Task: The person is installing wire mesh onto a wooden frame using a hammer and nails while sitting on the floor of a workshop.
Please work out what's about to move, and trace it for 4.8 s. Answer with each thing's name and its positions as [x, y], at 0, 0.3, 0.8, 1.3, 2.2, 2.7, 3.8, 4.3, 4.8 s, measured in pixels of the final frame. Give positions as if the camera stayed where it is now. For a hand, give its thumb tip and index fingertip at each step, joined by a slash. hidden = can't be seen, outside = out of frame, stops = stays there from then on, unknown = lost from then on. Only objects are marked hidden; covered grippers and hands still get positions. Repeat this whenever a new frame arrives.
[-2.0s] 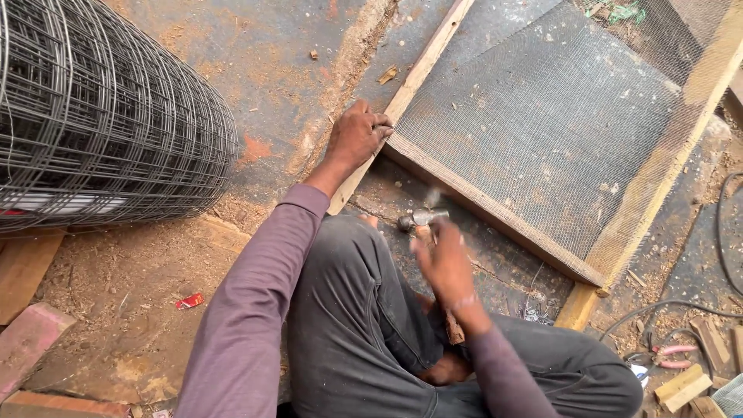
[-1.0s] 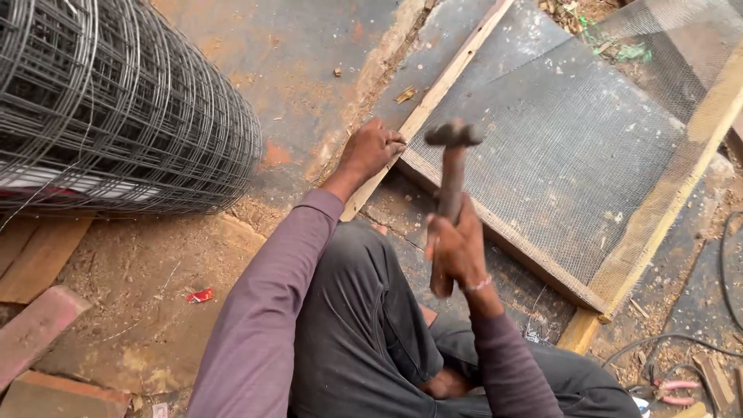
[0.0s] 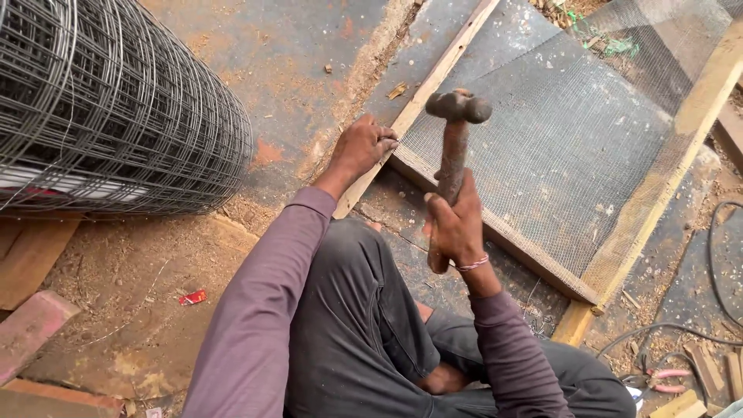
hammer with wooden handle: [452, 165] [429, 177] [429, 180] [425, 185] [444, 185] [420, 183] [416, 172] [439, 244] [444, 268]
wooden frame with wire mesh: [563, 134] [558, 131] [560, 130] [562, 132] [570, 124] [566, 128] [563, 128] [577, 134] [591, 108]
left hand: [398, 147]/[396, 138] [394, 147]/[394, 139] [388, 138]/[376, 135] [386, 138]/[375, 135] [382, 136]/[371, 134] [382, 167]/[364, 150] [383, 171]/[367, 152] [384, 173]/[361, 145] [362, 187]/[357, 141]
right hand: [432, 198]/[440, 179] [419, 203]/[423, 194] [419, 205]/[427, 198] [416, 208]/[420, 197] [414, 211]/[421, 196] [413, 202]/[419, 190] [410, 202]/[417, 190] [436, 255]/[438, 252] [440, 282]/[458, 270]

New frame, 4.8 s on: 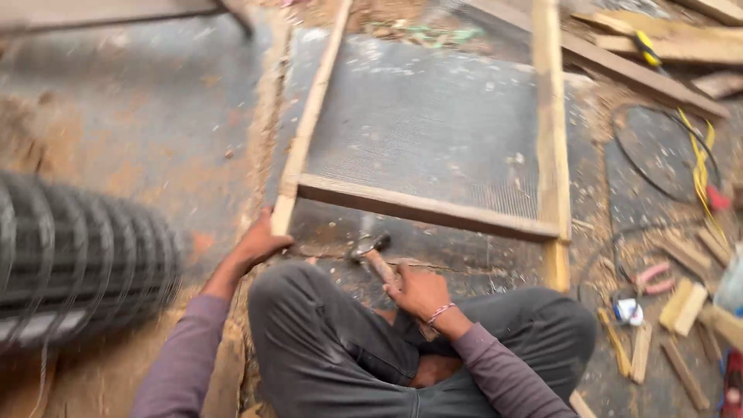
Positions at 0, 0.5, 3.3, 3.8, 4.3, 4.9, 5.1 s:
hammer with wooden handle: [387, 274] [452, 278] [424, 267] stops
wooden frame with wire mesh: [435, 93] [481, 75] [586, 101] [597, 128] [572, 106] [547, 123] [544, 132]
left hand: [291, 241]/[273, 205] [297, 215]/[282, 189] [559, 210]/[550, 161] [534, 258]/[529, 212] [549, 203]/[535, 161] [590, 262]/[573, 220] [567, 277]/[556, 231]
right hand: [386, 287]/[400, 270] [387, 276]/[391, 256] unknown

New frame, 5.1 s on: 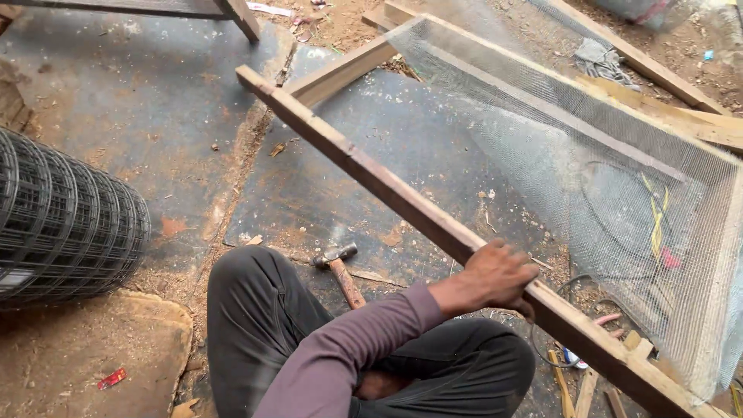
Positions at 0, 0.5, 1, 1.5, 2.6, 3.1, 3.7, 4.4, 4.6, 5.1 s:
hammer with wooden handle: [346, 283] [346, 283] [346, 283] [346, 283] [299, 324] [323, 359] stops
wooden frame with wire mesh: [528, 174] [449, 154] [425, 161] [389, 153] [384, 177] [380, 167] [388, 195] [370, 179] [376, 180] [392, 186]
left hand: [531, 326]/[526, 275] [501, 303]/[482, 256] [425, 281]/[425, 257] [422, 292]/[405, 261] [302, 242]/[310, 232] [295, 236]/[303, 223] [305, 273]/[304, 266] [357, 267]/[367, 261] [356, 267]/[356, 265] [348, 294]/[376, 252]
right hand: [690, 340]/[692, 344] [658, 293]/[657, 299] [629, 279]/[628, 288] [633, 365]/[653, 370] [313, 343]/[325, 323] [370, 313]/[380, 300] [424, 253]/[437, 243] [377, 289]/[379, 280] [439, 301]/[443, 278] [518, 352]/[525, 326]

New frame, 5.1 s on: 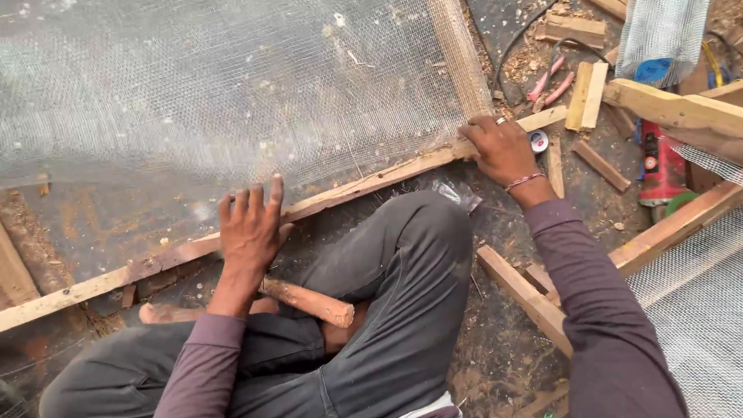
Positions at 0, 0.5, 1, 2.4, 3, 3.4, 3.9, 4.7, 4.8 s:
wooden frame with wire mesh: [232, 99] [240, 95] [262, 92] [262, 92] [271, 95] [278, 96] [253, 90] [249, 93] [255, 103]
left hand: [290, 232]/[277, 179] [300, 217]/[273, 162] [294, 169]/[271, 153] [428, 154]/[424, 149] [438, 169]/[426, 165] [452, 154]/[438, 154] [452, 166]/[434, 160] [456, 155]/[448, 151] [463, 149]/[454, 146]
right hand: [471, 159]/[463, 131] [473, 144]/[466, 120] [443, 179]/[442, 177] [483, 166]/[476, 151] [496, 147]/[498, 135] [484, 149]/[483, 139] [466, 185]/[459, 172] [419, 206]/[427, 194] [424, 200]/[427, 187]

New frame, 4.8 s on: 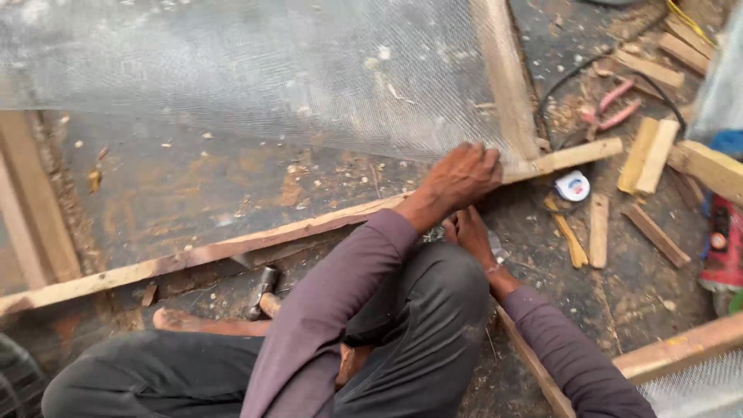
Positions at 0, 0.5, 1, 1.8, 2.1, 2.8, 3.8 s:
hammer with wooden handle: [269, 303] [269, 303] [269, 303] [269, 303] [269, 303] [269, 303] [289, 322]
wooden frame with wire mesh: [273, 110] [268, 90] [276, 102] [282, 105] [272, 120] [246, 133] [287, 122]
small metal nail: hidden [514, 189] [504, 148] [502, 153] [499, 157] hidden hidden
left hand: [491, 172]/[481, 168] [470, 179]/[461, 173] [465, 187]/[449, 184] [469, 180]/[470, 168] [490, 162]/[486, 154] [493, 164]/[490, 160] [496, 155]/[503, 156]
right hand: [444, 220]/[448, 205] [517, 193]/[520, 185] [506, 150]/[509, 142] [502, 156]/[509, 151] [500, 162]/[505, 154] [463, 292]/[453, 281] [349, 410]/[321, 394]

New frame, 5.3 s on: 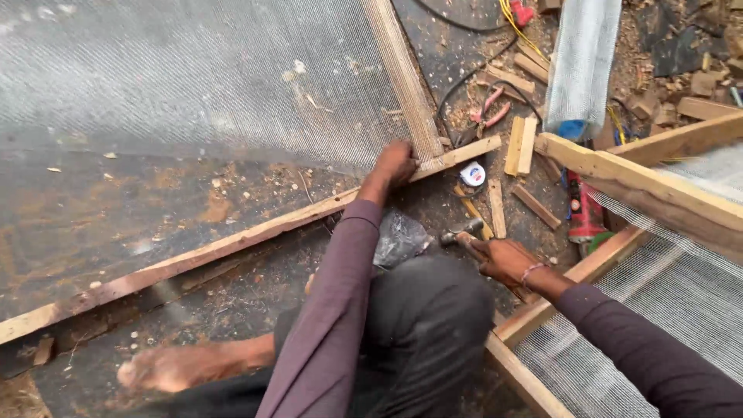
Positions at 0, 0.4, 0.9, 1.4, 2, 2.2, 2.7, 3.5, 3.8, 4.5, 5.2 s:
hammer with wooden handle: [474, 245] [486, 234] [486, 249] stops
wooden frame with wire mesh: [192, 110] [206, 104] [240, 84] [244, 87] [246, 93] [249, 98] [228, 102] [204, 86] [205, 86] [222, 141] [230, 145]
small metal nail: hidden hidden hidden [428, 133] [429, 135] [424, 142] [426, 157] hidden hidden [430, 141] hidden
left hand: [417, 164]/[411, 159] [419, 150]/[421, 151] [424, 128]/[422, 121] [426, 127]/[413, 112] [427, 137]/[426, 119] [421, 151]/[426, 137] [421, 173]/[422, 164] [426, 174]/[427, 161] [424, 180]/[421, 172] [427, 162]/[425, 156] [429, 141]/[426, 137]
right hand: [483, 270]/[472, 242] [491, 266]/[474, 232] [433, 138]/[430, 114] [432, 132]/[430, 123] [430, 139]/[431, 131] [428, 141]/[430, 139] [429, 153]/[430, 152] [431, 162]/[431, 159] [430, 158]/[425, 154] [433, 138]/[434, 135] [435, 143]/[435, 141]

